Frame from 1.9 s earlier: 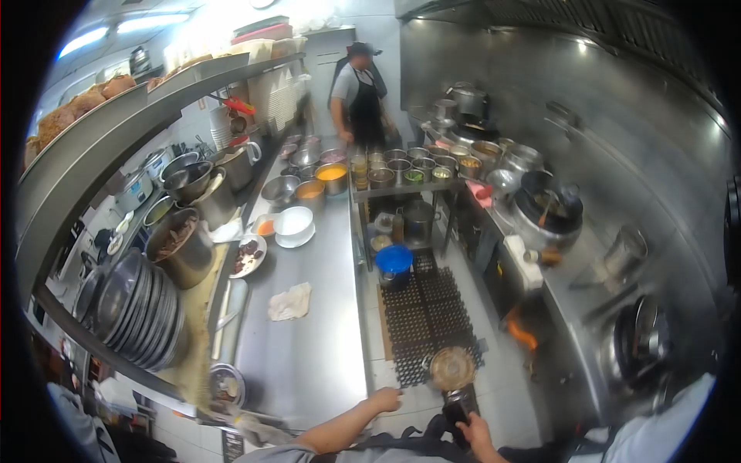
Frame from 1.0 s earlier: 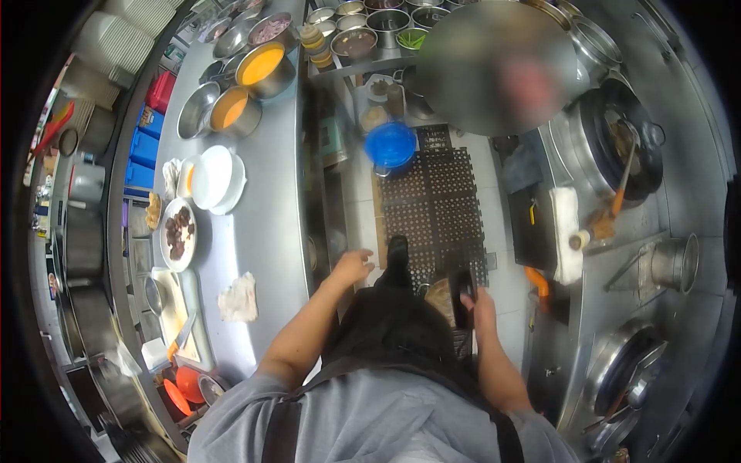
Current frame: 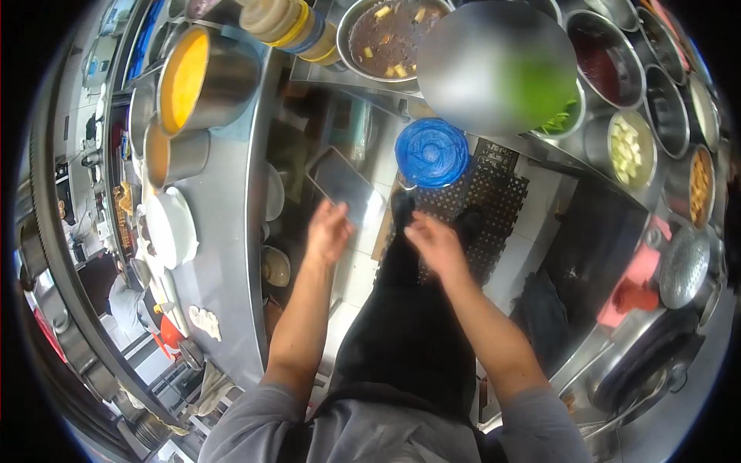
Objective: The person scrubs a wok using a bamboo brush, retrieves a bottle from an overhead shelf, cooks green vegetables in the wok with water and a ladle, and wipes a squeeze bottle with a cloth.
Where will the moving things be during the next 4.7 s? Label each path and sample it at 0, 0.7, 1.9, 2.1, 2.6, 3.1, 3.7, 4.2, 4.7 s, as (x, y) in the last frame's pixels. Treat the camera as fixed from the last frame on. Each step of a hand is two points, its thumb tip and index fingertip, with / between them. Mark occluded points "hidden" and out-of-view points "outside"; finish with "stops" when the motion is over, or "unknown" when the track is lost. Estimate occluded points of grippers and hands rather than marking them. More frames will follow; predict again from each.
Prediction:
black smartphone: (344, 188) (282, 114) (286, 113) hidden hidden hidden hidden hidden hidden
left hand: (343, 204)/(342, 195) (277, 115)/(262, 125) (296, 110)/(272, 119) (348, 195)/(333, 175) (421, 372)/(435, 357) unknown
right hand: (410, 229)/(417, 212) (466, 240)/(471, 236) (460, 235)/(465, 232) (472, 273)/(479, 270) (521, 260)/(527, 247) (538, 251)/(544, 243) (513, 258)/(523, 261) (511, 292)/(515, 298) (504, 272)/(515, 273)

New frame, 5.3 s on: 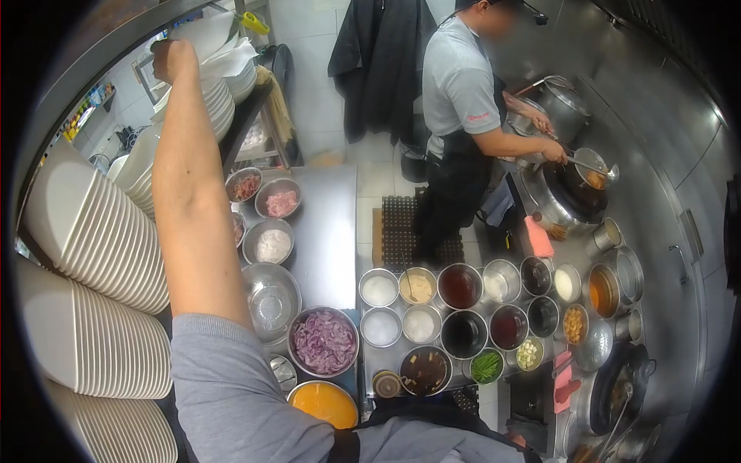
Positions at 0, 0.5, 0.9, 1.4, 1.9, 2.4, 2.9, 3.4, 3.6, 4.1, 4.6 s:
white paper napkin: (204, 35) (223, 63) (230, 57) (212, 47) (452, 410) (358, 423) (308, 392) (326, 401) stops
small orange packet: hidden hidden hidden hidden hidden hidden (310, 371) (316, 377) (319, 379) (326, 385) (344, 400)
left hand: (172, 38)/(166, 46) (201, 59)/(201, 57) (220, 67)/(210, 66) (186, 40)/(188, 26) (437, 418)/(432, 410) (355, 436)/(347, 433) (315, 402)/(307, 400) (329, 379)/(321, 376) (325, 376)/(319, 373) (324, 389)/(316, 385) (374, 427)/(363, 420)
right hand: (504, 434)/(508, 433) (495, 436)/(497, 438) (497, 431)/(500, 428) (503, 423)/(504, 420) (509, 430)/(509, 427) (482, 459)/(483, 458) (486, 452)/(487, 451) (483, 450)/(483, 448) (486, 451)/(487, 449) (482, 451)/(483, 449) (477, 449)/(476, 448)

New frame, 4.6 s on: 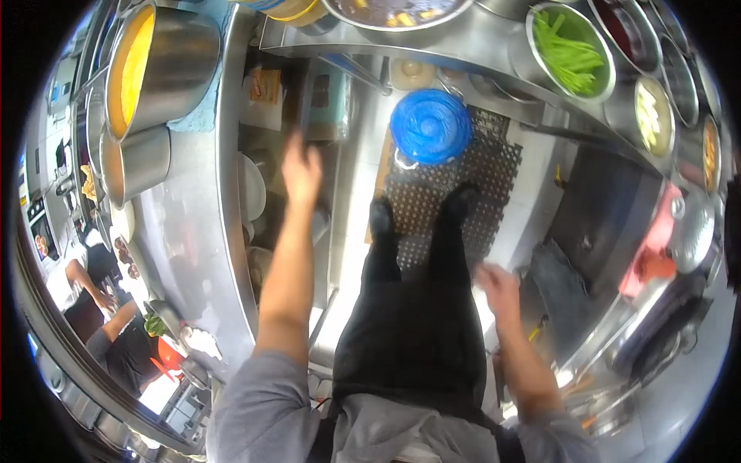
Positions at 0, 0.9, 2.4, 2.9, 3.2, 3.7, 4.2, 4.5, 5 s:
left hand: (312, 147)/(299, 131) (308, 303)/(309, 284) outside/(256, 460) (292, 458)/(279, 451) unknown
right hand: (479, 272)/(478, 267) (402, 417)/(407, 414) unknown

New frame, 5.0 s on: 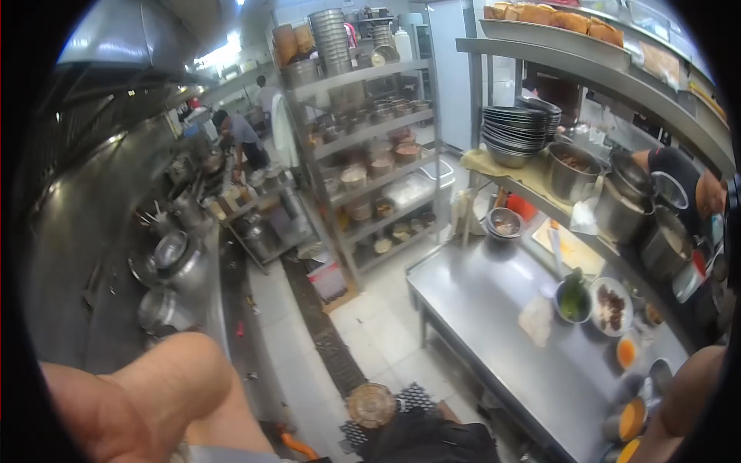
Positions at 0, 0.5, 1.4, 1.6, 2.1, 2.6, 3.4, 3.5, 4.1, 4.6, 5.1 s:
metal mug with brown plastic-wrapped lid: (372, 405) (372, 405) (372, 405) (372, 405) (370, 406) (406, 364) (428, 335) hidden hidden hidden hidden

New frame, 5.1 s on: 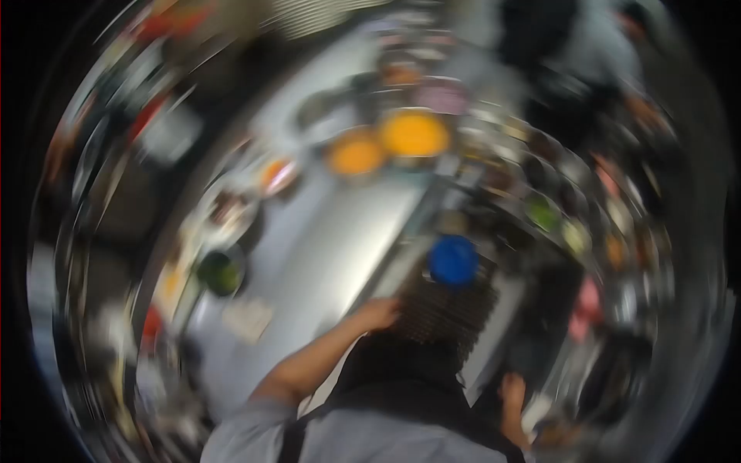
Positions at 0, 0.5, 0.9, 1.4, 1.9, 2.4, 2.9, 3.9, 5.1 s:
long steel ladle with wooden handle: hidden (604, 404) (604, 404) (604, 404) (603, 407) (690, 339) (694, 322) (674, 313) (552, 450)
left hand: (399, 312)/(398, 304) (397, 319)/(397, 314) (442, 337)/(438, 329) (443, 310)/(444, 303) (509, 320)/(509, 315) (597, 314)/(598, 308) (590, 320)/(592, 305) (588, 318)/(592, 307) (586, 326)/(595, 313)
right hand: (507, 371)/(506, 374) (508, 387)/(507, 392) (497, 385)/(488, 389) (514, 382)/(511, 387) (574, 424)/(583, 426) (670, 358)/(678, 356) (687, 346)/(693, 340) (671, 321)/(669, 320) (519, 452)/(526, 457)

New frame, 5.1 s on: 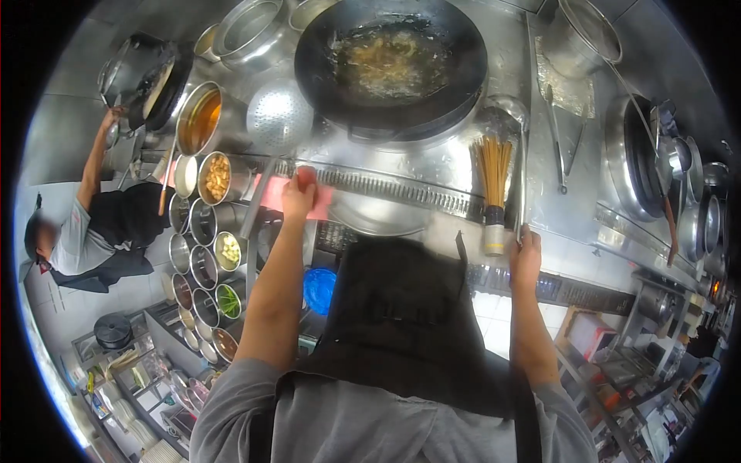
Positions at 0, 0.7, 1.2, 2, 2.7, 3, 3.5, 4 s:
long steel ladle with wooden handle: (522, 179) (504, 181) stops
left hand: (315, 184)/(296, 169) (359, 262)/(359, 259) (368, 277)/(372, 267) (390, 278)/(394, 275) (379, 254)/(379, 235) (395, 271)/(389, 251) (373, 257)/(374, 239) (398, 256)/(413, 260)
right hand: (519, 239)/(530, 221) (395, 285)/(389, 271) (419, 273)/(423, 269) (414, 249)/(409, 236) (403, 255)/(406, 243) (408, 253)/(411, 238) (477, 212)/(486, 199) (483, 221)/(503, 195)

